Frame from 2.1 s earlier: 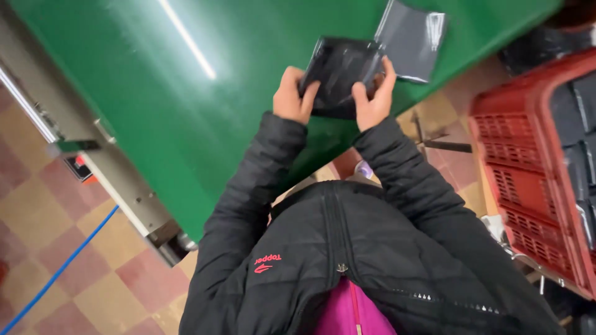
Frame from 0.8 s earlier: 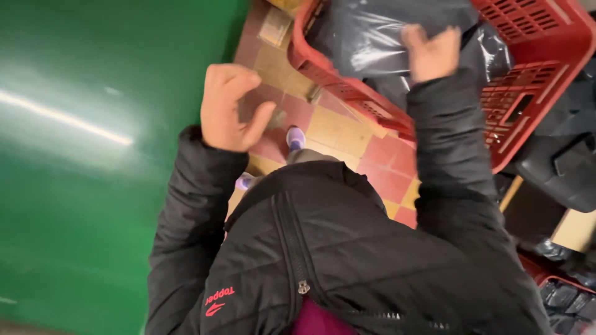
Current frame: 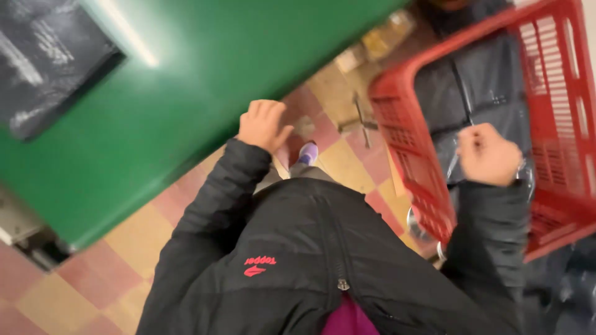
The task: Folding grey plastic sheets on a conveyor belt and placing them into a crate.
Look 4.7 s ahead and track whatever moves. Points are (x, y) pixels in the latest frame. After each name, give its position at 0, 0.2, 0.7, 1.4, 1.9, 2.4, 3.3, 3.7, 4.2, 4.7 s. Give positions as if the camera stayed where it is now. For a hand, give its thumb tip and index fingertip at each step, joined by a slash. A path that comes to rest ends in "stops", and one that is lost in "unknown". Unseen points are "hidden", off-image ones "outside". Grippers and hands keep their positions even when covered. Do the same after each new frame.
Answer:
grey plastic sheet: hidden outside outside outside (239, 16) (242, 11) (239, 47) (254, 52) (300, 59) (249, 62)
left hand: (289, 129)/(283, 106) (282, 131)/(276, 103) (285, 109)/(285, 92) (262, 113)/(258, 111) outside outside (195, 62)/(176, 49) (248, 100)/(243, 98) (277, 49)/(268, 56) (225, 100)/(207, 81)
right hand: (459, 134)/(456, 143) (360, 108)/(364, 103) (386, 46)/(414, 51) (361, 25)/(370, 2) outside outside (293, 64)/(285, 59) (257, 98)/(246, 81) (319, 86)/(318, 71) (263, 96)/(261, 77)

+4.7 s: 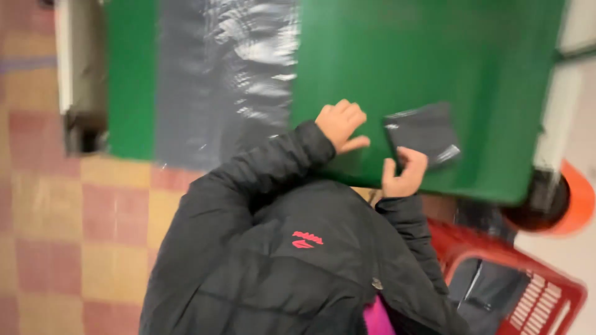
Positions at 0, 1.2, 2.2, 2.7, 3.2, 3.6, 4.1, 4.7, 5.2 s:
grey plastic sheet: (422, 136) (429, 135) (429, 135) (429, 135) (429, 135) (429, 135) (429, 135) (428, 143) (430, 177)
grey plastic sheet: (226, 79) (278, 59) (279, 47) (269, 72) (282, 87) (291, 96) (367, 123) (436, 140) (437, 178)
left hand: (366, 143)/(361, 120) (223, 19)/(226, 16) (268, 23)/(274, 21) (226, 81)/(202, 42) (257, 118)/(253, 115) (268, 82)/(257, 80) (343, 106)/(342, 95) (434, 121)/(427, 108) (424, 152)/(427, 140)
right hand: (392, 160)/(408, 148) (349, 62)/(352, 58) (318, 8)/outside (298, 102)/(294, 97) (255, 135)/(245, 120) (293, 118)/(293, 105) (372, 136)/(402, 135) (441, 153)/(469, 153) (457, 184)/(525, 196)

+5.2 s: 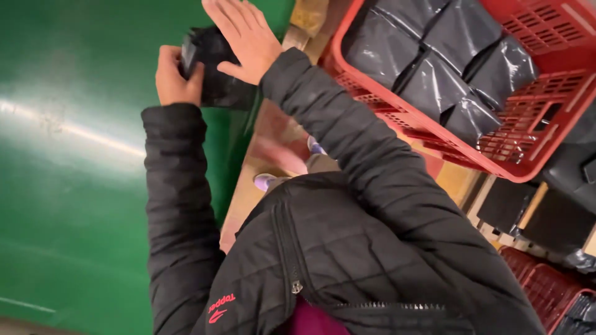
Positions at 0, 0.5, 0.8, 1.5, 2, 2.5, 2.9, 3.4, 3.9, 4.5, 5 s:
grey plastic sheet: (222, 74) (446, 52) hidden hidden hidden hidden hidden hidden hidden hidden hidden
grey plastic sheet: (219, 70) (448, 49) (395, 56) outside stops
grey plastic sheet: hidden hidden hidden hidden outside outside (173, 10) (203, 4) (191, 8) (216, 24) (217, 13)
left hand: (200, 63)/(184, 56) (310, 119)/(295, 118) (320, 117)/(308, 121) (284, 108)/(282, 120) (291, 89)/(270, 66) (281, 47)/(274, 34) (195, 94)/(198, 86) (135, 27)/(130, 34) (184, 19)/(162, 5) (173, 73)/(181, 60) (236, 72)/(231, 72)
right hand: (220, 57)/outside (470, 45)/(484, 21) (417, 59)/(420, 44) (340, 45)/(334, 15) outside outside outside outside outside (250, 2)/(243, 1) (245, 50)/(229, 47)

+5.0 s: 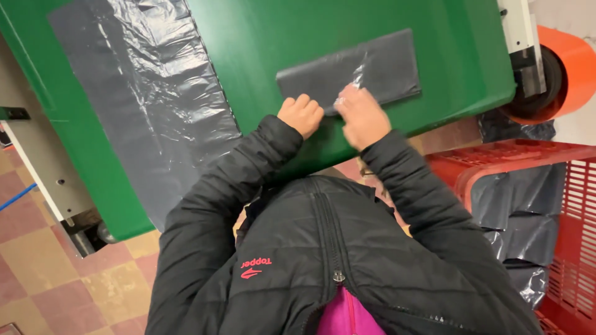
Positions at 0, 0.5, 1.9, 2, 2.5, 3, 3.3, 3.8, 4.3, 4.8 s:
grey plastic sheet: (350, 74) (376, 91) (349, 132) stops
grey plastic sheet: (149, 102) (149, 102) (200, 122) (194, 125) (203, 115) (216, 93) (207, 99) (194, 110) (192, 127) (217, 130)
left hand: (317, 120)/(314, 116) (349, 74)/(342, 83) (181, 240)/(167, 223) (177, 239)/(163, 225) (148, 222)/(148, 210) (110, 84)/(106, 81) (96, 83)/(84, 81) (91, 107)/(136, 95) (140, 189)/(122, 172) (179, 167)/(188, 165)
right hand: (346, 119)/(338, 106) (389, 109)/(387, 103) (242, 211)/(228, 204) (241, 208)/(227, 204) (270, 171)/(265, 164) (210, 32)/(213, 27) (188, 49)/(182, 21) (176, 98)/(166, 95) (211, 151)/(199, 148) (198, 190)/(184, 187)

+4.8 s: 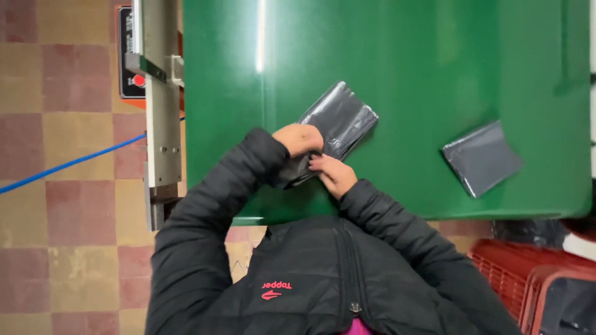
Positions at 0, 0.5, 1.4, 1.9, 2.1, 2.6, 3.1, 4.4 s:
grey plastic sheet: (481, 158) (481, 158) (495, 148) (503, 172) (542, 214) outside hidden hidden
grey plastic sheet: (331, 128) (335, 128) (482, 142) (482, 159) (504, 194) outside (483, 326) outside
left hand: (316, 147)/(317, 149) (314, 116)/(304, 112) (481, 122)/(470, 117) (487, 146)/(485, 134) (520, 203)/(526, 194) (487, 257)/(478, 251) (520, 310)/(520, 300) (412, 236)/(427, 213)
right hand: (318, 174)/(310, 167) (345, 151)/(344, 145) (514, 148)/(542, 143) (508, 164)/(568, 146) (518, 207)/(562, 178) outside (497, 334)/(479, 329) (485, 321)/(507, 332)

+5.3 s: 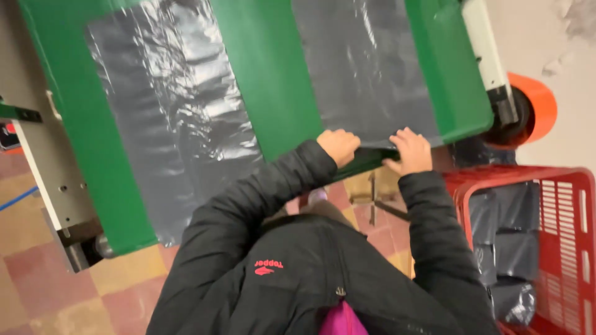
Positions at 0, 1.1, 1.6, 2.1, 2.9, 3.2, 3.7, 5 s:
grey plastic sheet: (366, 70) (328, 25) (328, 22) (332, 49) (361, 81) (363, 82) (345, 82) (345, 82)
grey plastic sheet: (172, 112) (172, 112) (172, 112) (172, 112) (172, 112) (172, 112) (172, 112) (213, 80)
left hand: (351, 151)/(349, 151) outside/(266, 5) (311, 13)/(310, 4) (249, 34)/(279, 34) (346, 112)/(338, 111) (342, 72)/(334, 78) (282, 146)/(264, 125) (121, 40)/(115, 40)
right hand: (387, 166)/(392, 138) outside outside (371, 55)/(368, 50) (345, 125)/(338, 113) (372, 98)/(367, 85) (298, 139)/(293, 126) (217, 23)/(219, 18)

